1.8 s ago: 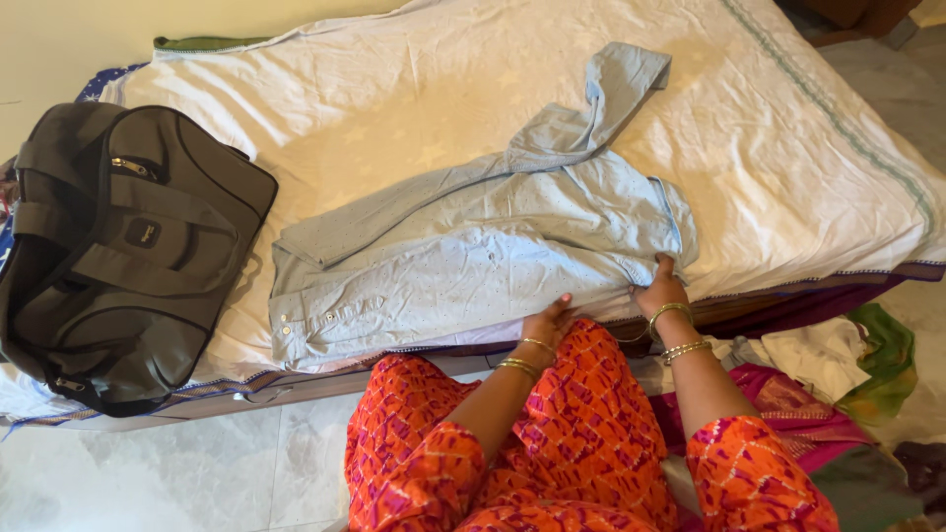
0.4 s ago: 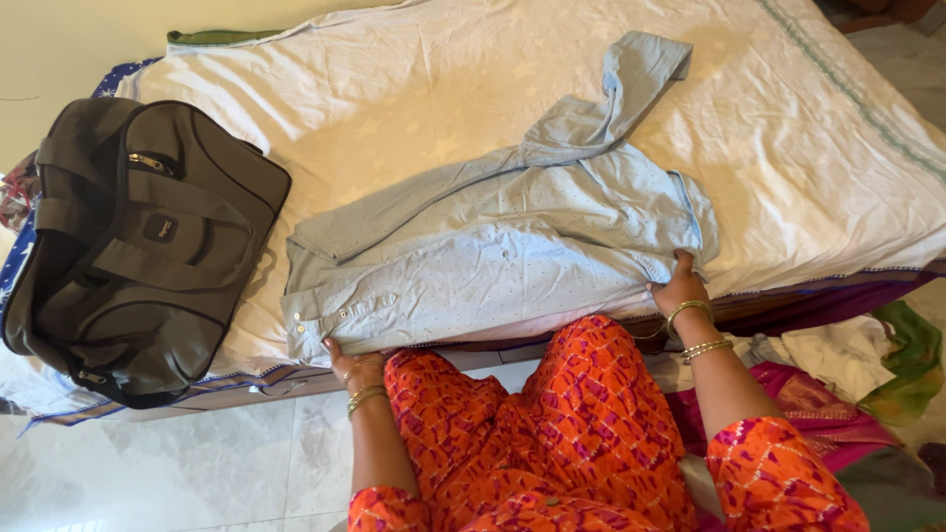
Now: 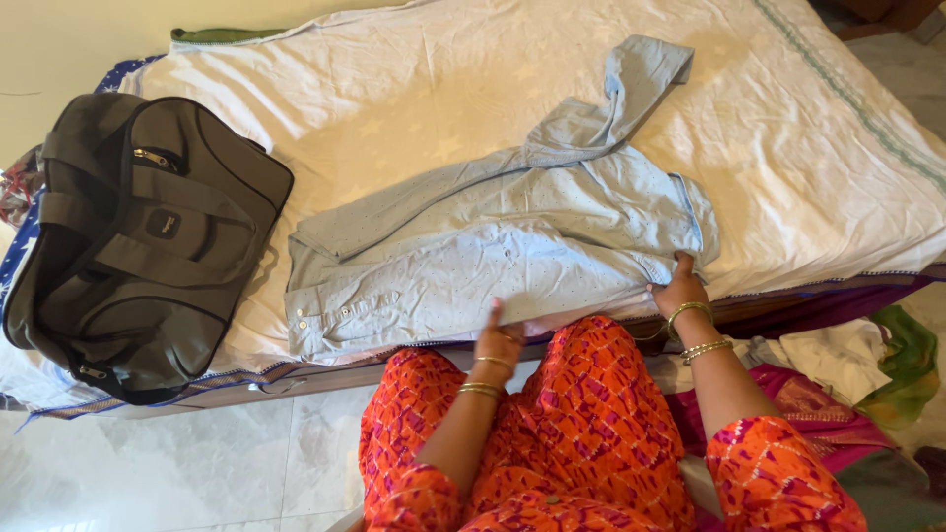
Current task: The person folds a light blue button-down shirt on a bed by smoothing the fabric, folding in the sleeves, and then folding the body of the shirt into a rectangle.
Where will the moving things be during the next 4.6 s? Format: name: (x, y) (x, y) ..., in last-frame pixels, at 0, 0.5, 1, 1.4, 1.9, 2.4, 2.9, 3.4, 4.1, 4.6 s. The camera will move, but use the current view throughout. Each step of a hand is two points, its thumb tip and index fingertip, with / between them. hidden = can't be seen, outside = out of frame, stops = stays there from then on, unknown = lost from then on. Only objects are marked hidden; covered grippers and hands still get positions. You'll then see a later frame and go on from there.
left hand: (489, 303)/(500, 308) (425, 301)/(437, 301) (327, 325)/(342, 319) (373, 325)/(381, 317) (389, 304)/(399, 304) (486, 310)/(492, 313) (442, 308)/(449, 314) (428, 305)/(436, 309) (338, 331)/(348, 323) (508, 320)/(509, 322)

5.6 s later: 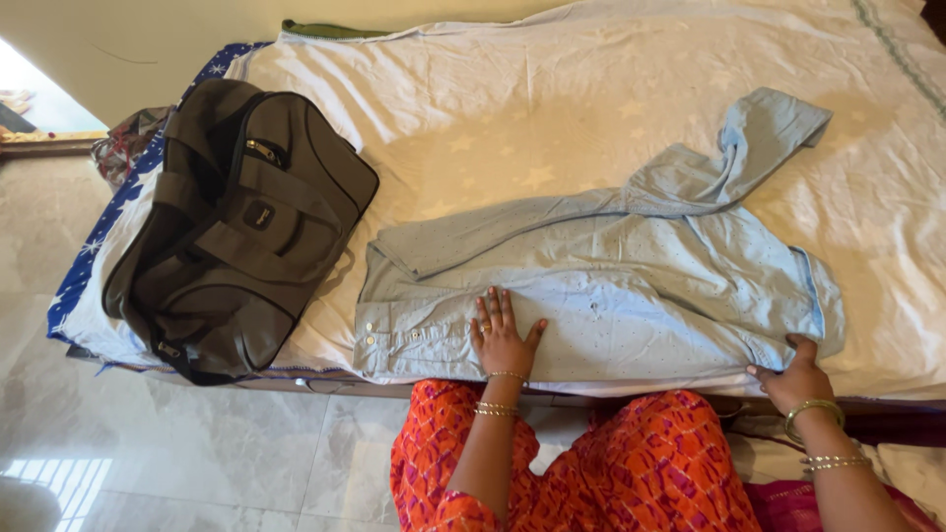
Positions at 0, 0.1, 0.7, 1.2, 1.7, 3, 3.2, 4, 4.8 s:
left hand: (546, 319)/(503, 285) (546, 320)/(503, 290) (544, 324)/(505, 292) (548, 321)/(504, 291) (557, 321)/(528, 291) (472, 302)/(436, 276) stops
right hand: (750, 368)/(798, 340) (752, 370)/(799, 343) (578, 320)/(585, 295) (644, 299)/(670, 270) (671, 291)/(701, 270) (671, 298)/(697, 276) (671, 298)/(697, 277) (674, 290)/(698, 269) (676, 290)/(700, 269)

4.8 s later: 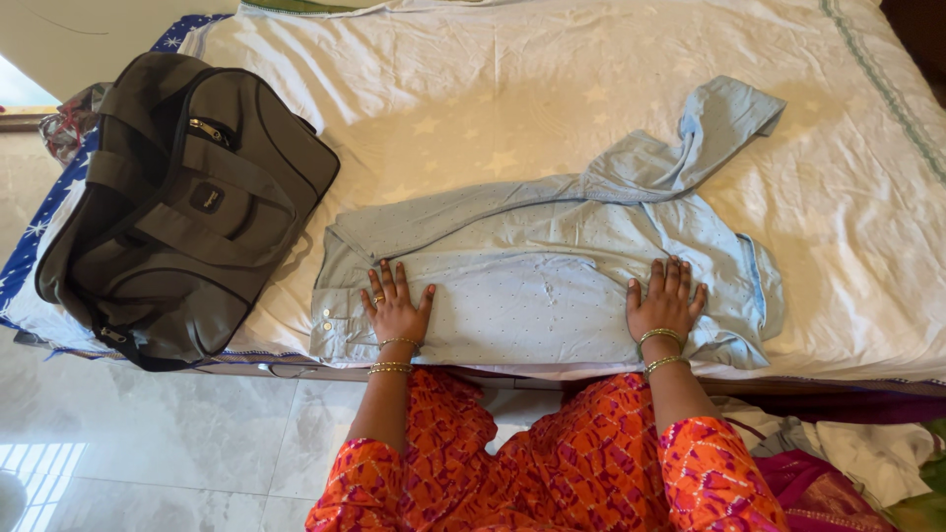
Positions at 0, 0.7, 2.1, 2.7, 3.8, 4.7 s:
left hand: (432, 287)/(396, 263) (527, 310)/(502, 276) (426, 296)/(389, 272) (559, 336)/(546, 298) (569, 297)/(542, 251) (559, 346)/(546, 258)
right hand: (635, 282)/(660, 261) (634, 282)/(659, 261) (634, 282)/(660, 261) (635, 282)/(660, 261) (637, 283)/(661, 262) (612, 298)/(594, 275)

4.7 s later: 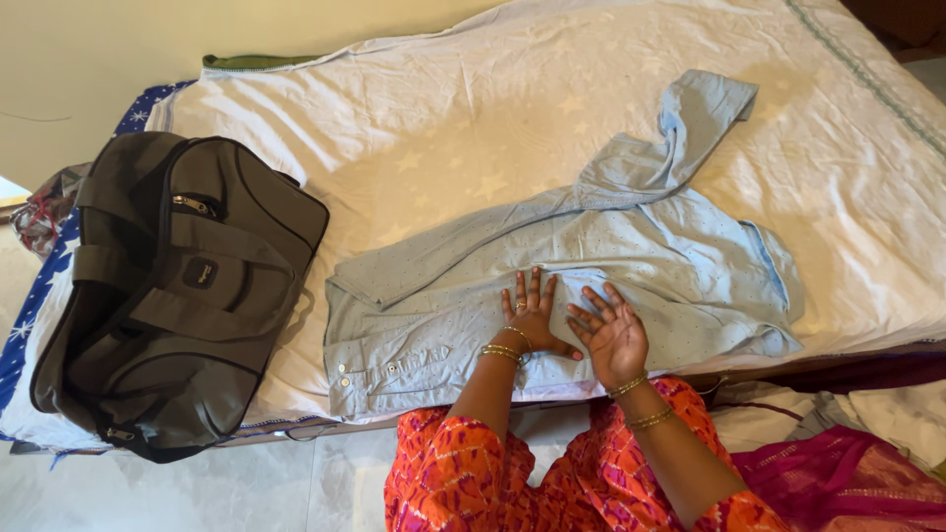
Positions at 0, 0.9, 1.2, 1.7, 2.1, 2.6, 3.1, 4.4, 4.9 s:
left hand: (579, 360)/(550, 274) (573, 354)/(549, 274) (574, 355)/(550, 275) (576, 359)/(549, 274) (576, 358)/(549, 274) (569, 352)/(546, 275) (575, 360)/(545, 276) (414, 319)/(391, 306) (372, 281)/(346, 288)
right hand: (624, 305)/(601, 284) (610, 294)/(583, 277) (614, 313)/(589, 293) (632, 322)/(601, 307) (634, 319)/(600, 307) (610, 299)/(577, 286) (639, 284)/(633, 271) (650, 292)/(653, 275) (652, 294)/(654, 280)

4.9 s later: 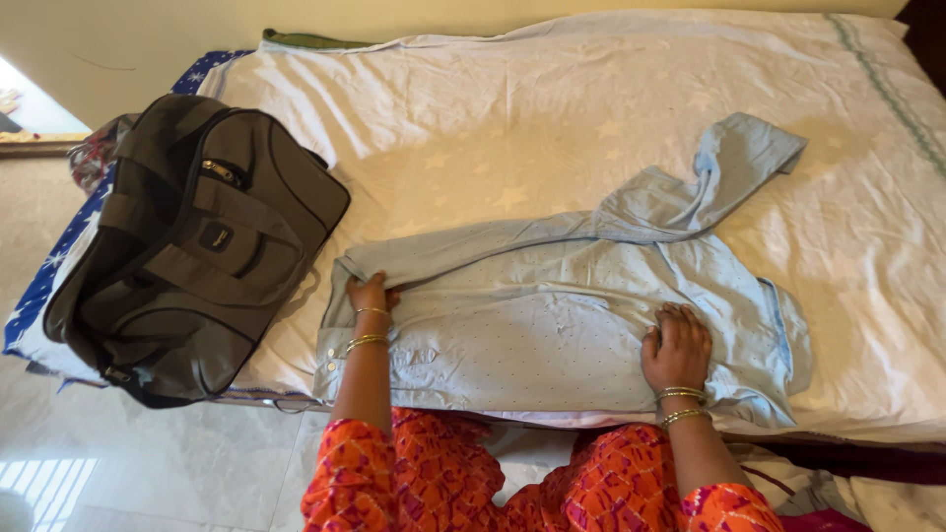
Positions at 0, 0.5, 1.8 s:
left hand: (381, 268)/(355, 270) (330, 321)/(319, 307) (364, 302)/(352, 311)
right hand: (654, 329)/(659, 314) (655, 330)/(661, 314) (820, 172)/(790, 149)

